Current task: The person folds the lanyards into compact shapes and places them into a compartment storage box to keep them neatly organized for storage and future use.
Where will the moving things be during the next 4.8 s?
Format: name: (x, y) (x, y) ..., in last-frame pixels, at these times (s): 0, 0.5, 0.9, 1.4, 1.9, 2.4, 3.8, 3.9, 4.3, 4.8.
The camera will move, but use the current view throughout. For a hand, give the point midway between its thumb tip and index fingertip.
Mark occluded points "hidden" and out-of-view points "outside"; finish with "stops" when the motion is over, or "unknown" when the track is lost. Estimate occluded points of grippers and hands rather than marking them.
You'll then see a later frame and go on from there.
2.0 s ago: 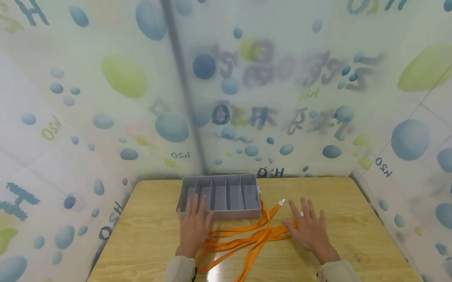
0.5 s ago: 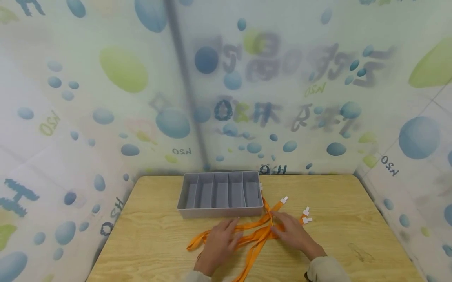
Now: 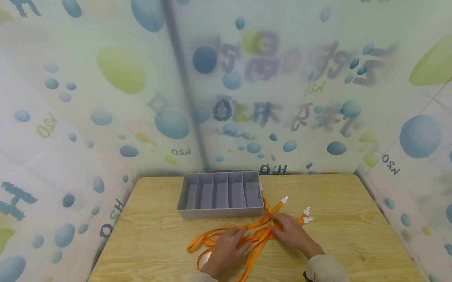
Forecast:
left hand: (246, 236) (252, 248) (252, 253) (253, 255) (251, 256) (250, 255) (254, 240) (253, 240) (258, 239) (258, 242)
right hand: (265, 221) (265, 222) (265, 222) (266, 222) (265, 221) (265, 221) (265, 219) (263, 218) (263, 215) (264, 211)

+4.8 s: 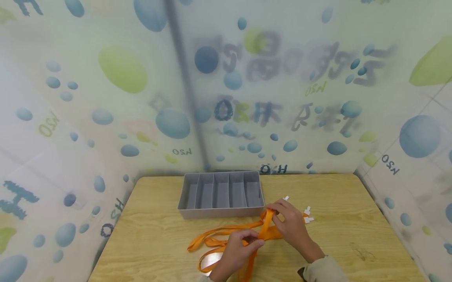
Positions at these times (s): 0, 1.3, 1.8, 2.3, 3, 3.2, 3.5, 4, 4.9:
orange lanyard with white clip: (263, 233) (258, 228) (261, 227) (263, 226) (263, 226) (262, 226) (262, 226) (260, 225) (250, 234)
left hand: (260, 241) (257, 231) (258, 236) (258, 235) (263, 232) (263, 233) (261, 234) (253, 226) (239, 214)
right hand: (265, 210) (258, 213) (260, 211) (260, 208) (257, 208) (257, 209) (257, 210) (256, 217) (252, 248)

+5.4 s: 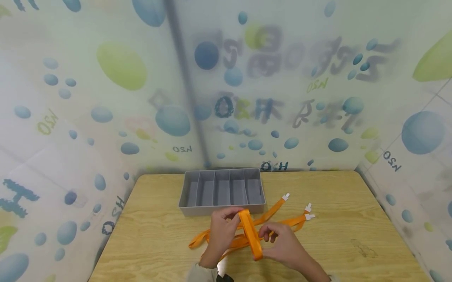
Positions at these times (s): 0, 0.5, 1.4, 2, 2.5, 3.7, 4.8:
orange lanyard with white clip: (251, 234) (252, 235) (250, 231) (250, 234) (252, 237) (260, 229) (261, 225)
left hand: (241, 213) (245, 216) (243, 214) (243, 211) (248, 217) (253, 222) (256, 225)
right hand: (252, 245) (246, 236) (246, 243) (246, 250) (246, 251) (252, 232) (253, 223)

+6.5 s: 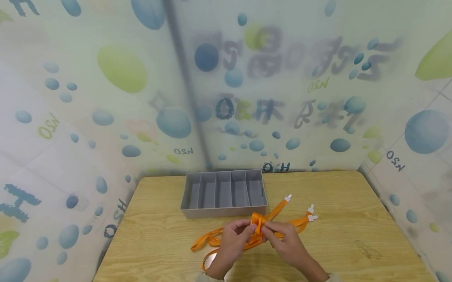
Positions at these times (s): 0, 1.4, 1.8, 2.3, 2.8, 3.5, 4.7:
orange lanyard with white clip: (258, 224) (242, 201) (238, 197) stops
left hand: (253, 226) (238, 202) (234, 198) (234, 195) (235, 196) (234, 196) (241, 221)
right hand: (257, 230) (261, 201) (261, 200) (261, 199) (261, 200) (261, 199) (261, 219)

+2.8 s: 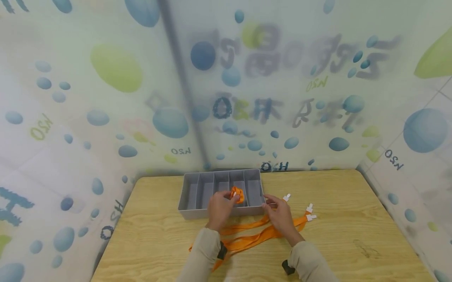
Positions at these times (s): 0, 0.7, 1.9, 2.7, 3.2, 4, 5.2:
orange lanyard with white clip: (242, 227) (242, 227) (242, 227) (246, 226) (246, 227) (245, 229) (251, 225)
left hand: (233, 196) (232, 196) (240, 221) (239, 230) (238, 231) (238, 232) (243, 231)
right hand: (259, 200) (259, 200) (259, 219) (256, 222) (255, 223) (252, 227) (252, 222)

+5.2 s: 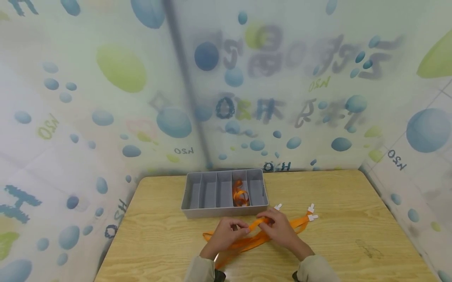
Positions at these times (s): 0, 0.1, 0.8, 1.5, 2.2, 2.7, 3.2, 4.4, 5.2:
orange lanyard with white clip: (254, 224) (255, 223) (258, 216) (260, 215) (258, 217) (257, 219) (257, 222) (251, 235) (250, 227)
left hand: (246, 230) (247, 230) (251, 226) (252, 227) (253, 224) (255, 222) (256, 228) (243, 215) (243, 211)
right hand: (254, 222) (254, 220) (256, 211) (257, 210) (254, 211) (252, 216) (248, 219) (253, 246) (249, 227)

